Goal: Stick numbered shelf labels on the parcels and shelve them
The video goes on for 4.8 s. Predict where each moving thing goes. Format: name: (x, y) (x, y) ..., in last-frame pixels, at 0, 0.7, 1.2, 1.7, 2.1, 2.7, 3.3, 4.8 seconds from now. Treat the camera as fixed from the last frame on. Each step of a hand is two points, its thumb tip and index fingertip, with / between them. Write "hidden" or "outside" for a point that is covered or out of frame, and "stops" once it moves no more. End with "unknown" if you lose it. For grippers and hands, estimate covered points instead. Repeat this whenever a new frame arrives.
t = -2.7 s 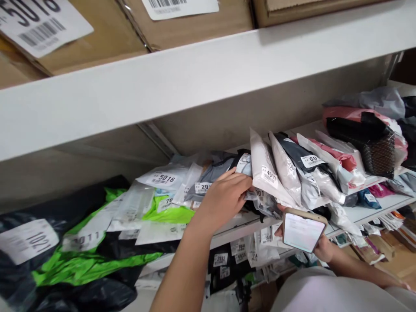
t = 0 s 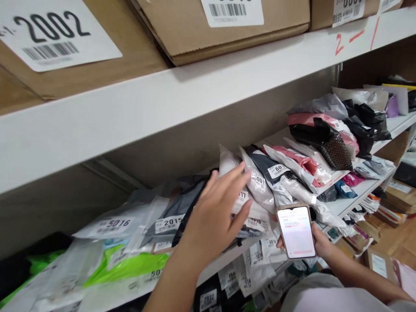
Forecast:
smartphone: (296, 231) (319, 215) (324, 202) (339, 189) (342, 190) (338, 184) (347, 180) (354, 161)
white mailer labeled 4017: (231, 169) (224, 183) stops
white mailer labeled 5001: (257, 182) (247, 169) stops
dark gray mailer labeled 6017: (270, 168) (270, 168) (270, 168) (274, 160) (268, 161) (268, 161) (270, 154) (268, 157)
pink mailer labeled 6023: (298, 161) (298, 161) (298, 161) (298, 161) (298, 161) (298, 161) (298, 161) (289, 143)
left hand: (239, 200)/(253, 179) (286, 205)/(288, 196) (279, 197)/(276, 193) (299, 176)/(285, 157) (294, 179)/(287, 174) (287, 176)/(286, 167) (297, 168)/(301, 163) (315, 158)/(317, 146)
right hand: (312, 222)/(278, 235) (334, 204)/(295, 214) (336, 188)/(304, 210) (353, 177)/(321, 198) (354, 176)/(324, 200) (350, 170)/(319, 194) (357, 168)/(331, 188) (367, 147)/(334, 148)

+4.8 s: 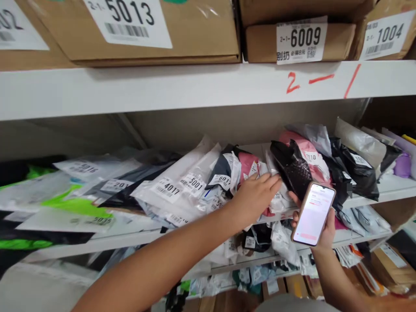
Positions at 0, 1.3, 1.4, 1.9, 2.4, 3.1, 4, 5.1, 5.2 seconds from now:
smartphone: (314, 214) (336, 222) (337, 222) (341, 219) (339, 220) (328, 220) (359, 221) (380, 197) (382, 197)
pink mailer labeled 6023: (247, 166) (299, 164) (299, 164) (299, 164) (299, 164) (299, 164) (299, 164) hidden hidden
black bubble mailer labeled 7005: (292, 169) (292, 174) (293, 174) (283, 166) (277, 162) stops
left hand: (268, 192)/(280, 180) (294, 180)/(297, 173) (297, 180)/(297, 174) (320, 193)/(314, 190) (313, 192)/(314, 193) (310, 165)/(310, 170) (327, 183)/(339, 183) (338, 182)/(336, 179) (339, 181)/(336, 178)
right hand: (331, 207)/(305, 189) (356, 220)/(319, 210) (357, 219)/(319, 209) (361, 214)/(322, 210) (358, 215)/(320, 213) (347, 214)/(309, 213) (382, 220)/(340, 207) (400, 197)/(369, 178) (402, 197)/(370, 178)

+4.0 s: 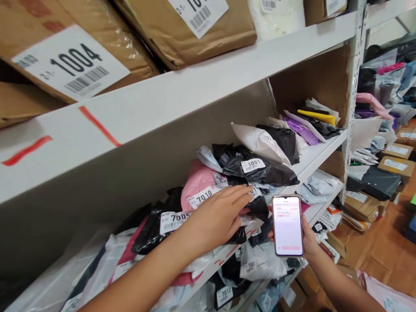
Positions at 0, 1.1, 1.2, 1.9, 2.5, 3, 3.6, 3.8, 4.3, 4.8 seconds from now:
smartphone: (287, 225) (297, 185) (298, 185) (278, 183) (276, 188) (278, 185) (291, 180) (289, 180) (289, 193) (301, 206)
light blue mailer labeled 7019: (209, 159) (209, 159) (209, 159) (216, 167) (209, 175) (202, 170) (202, 170) (202, 170) (188, 169) hidden
left hand: (234, 214)/(253, 199) (251, 199)/(255, 192) (252, 197)/(254, 192) (248, 198)/(252, 193) (206, 194)/(215, 183) (250, 195)/(254, 183) (246, 183)/(239, 179) (242, 189)/(236, 182) (233, 183)/(221, 178) (244, 163)/(240, 158)
right hand: (302, 213)/(271, 218) (312, 175)/(285, 170) (312, 176)/(285, 171) (288, 170)/(264, 180) (289, 179)/(267, 179) (291, 173)/(269, 178) (298, 170)/(282, 167) (297, 174)/(281, 169) (296, 185)/(279, 179) (316, 198)/(299, 185)

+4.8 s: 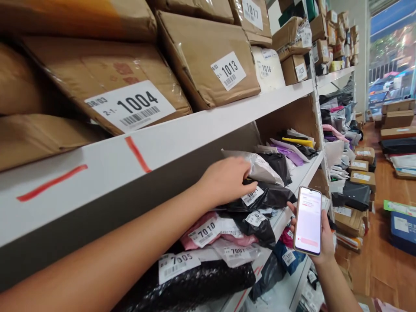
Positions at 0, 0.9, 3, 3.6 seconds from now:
smartphone: (308, 220) (318, 192) hidden (309, 182)
left hand: (251, 184)/(245, 180) (264, 156)/(272, 161) (268, 154)/(270, 146) (270, 157)/(265, 159)
right hand: (319, 208)/(301, 200) (321, 181)/(302, 188) unknown

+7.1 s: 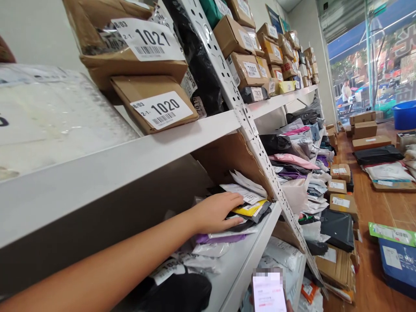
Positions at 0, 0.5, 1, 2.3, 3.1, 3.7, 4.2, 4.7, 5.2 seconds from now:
yellow mailer: (248, 209) (252, 206) (257, 208) (254, 183) (254, 183) (254, 183) (254, 183) hidden hidden
left hand: (240, 222)/(241, 212) (254, 196)/(250, 194) (253, 197)/(253, 198) unknown

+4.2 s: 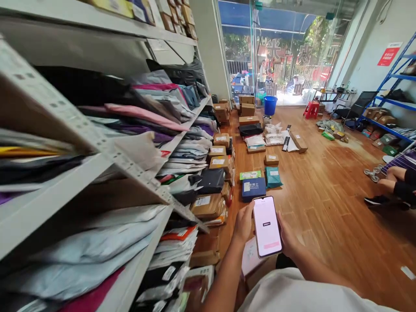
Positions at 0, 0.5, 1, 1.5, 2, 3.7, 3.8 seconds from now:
smartphone: (267, 226) (308, 163) (296, 154) (275, 141) (272, 136) (280, 132) (280, 132)
left hand: (258, 201)/(262, 209) (304, 148)/(302, 154) unknown
right hand: (276, 210)/(261, 210) (314, 153)/(300, 160) (302, 145)/(290, 152) (281, 133)/(272, 141) (278, 129)/(272, 133) unknown

